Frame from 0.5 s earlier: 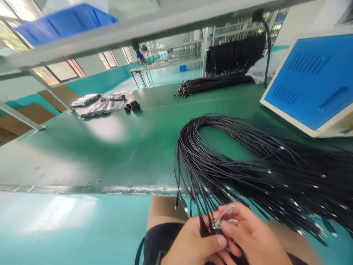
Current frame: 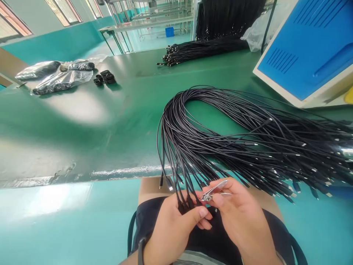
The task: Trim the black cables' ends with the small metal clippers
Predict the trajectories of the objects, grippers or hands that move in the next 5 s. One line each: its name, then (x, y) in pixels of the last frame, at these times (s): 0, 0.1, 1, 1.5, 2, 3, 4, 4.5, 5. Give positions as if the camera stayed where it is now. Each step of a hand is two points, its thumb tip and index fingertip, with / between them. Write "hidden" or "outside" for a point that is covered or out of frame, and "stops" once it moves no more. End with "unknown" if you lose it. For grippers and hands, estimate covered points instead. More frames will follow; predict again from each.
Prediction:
small metal clippers: (212, 193) (211, 193) (209, 197) (208, 197) (206, 198) (208, 190) (207, 194) (206, 194) (201, 199)
left hand: (208, 207)/(207, 206) (208, 207)/(207, 209) (212, 215)/(202, 210) (211, 212)/(201, 209) (210, 213)/(199, 210) (203, 203)/(196, 206) (211, 215)/(187, 211) (209, 208)/(187, 210) (213, 214)/(196, 214)
right hand: (211, 191)/(210, 189) (210, 190)/(209, 189) (211, 194)/(209, 191) (207, 196)/(206, 194) (208, 197)/(203, 195) (209, 188)/(209, 185) (208, 191)/(208, 189) (203, 192)/(204, 190) (202, 197)/(200, 193)

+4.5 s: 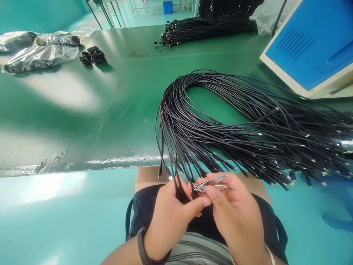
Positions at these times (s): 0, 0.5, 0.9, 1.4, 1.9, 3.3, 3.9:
small metal clippers: (208, 184) (204, 189) (231, 171) (211, 189) (210, 186) (209, 186) (229, 178)
left hand: (210, 197)/(187, 199) (213, 202)/(196, 202) (207, 201)/(209, 195) (207, 202)/(205, 206) (207, 201)/(206, 205) (209, 200)/(188, 201) (196, 194)/(210, 194)
right hand: (206, 181)/(206, 179) (205, 187)/(202, 183) (221, 175)/(222, 169) (209, 189)/(209, 185) (209, 184)/(211, 181) (210, 184)/(209, 183) (223, 179)/(223, 173)

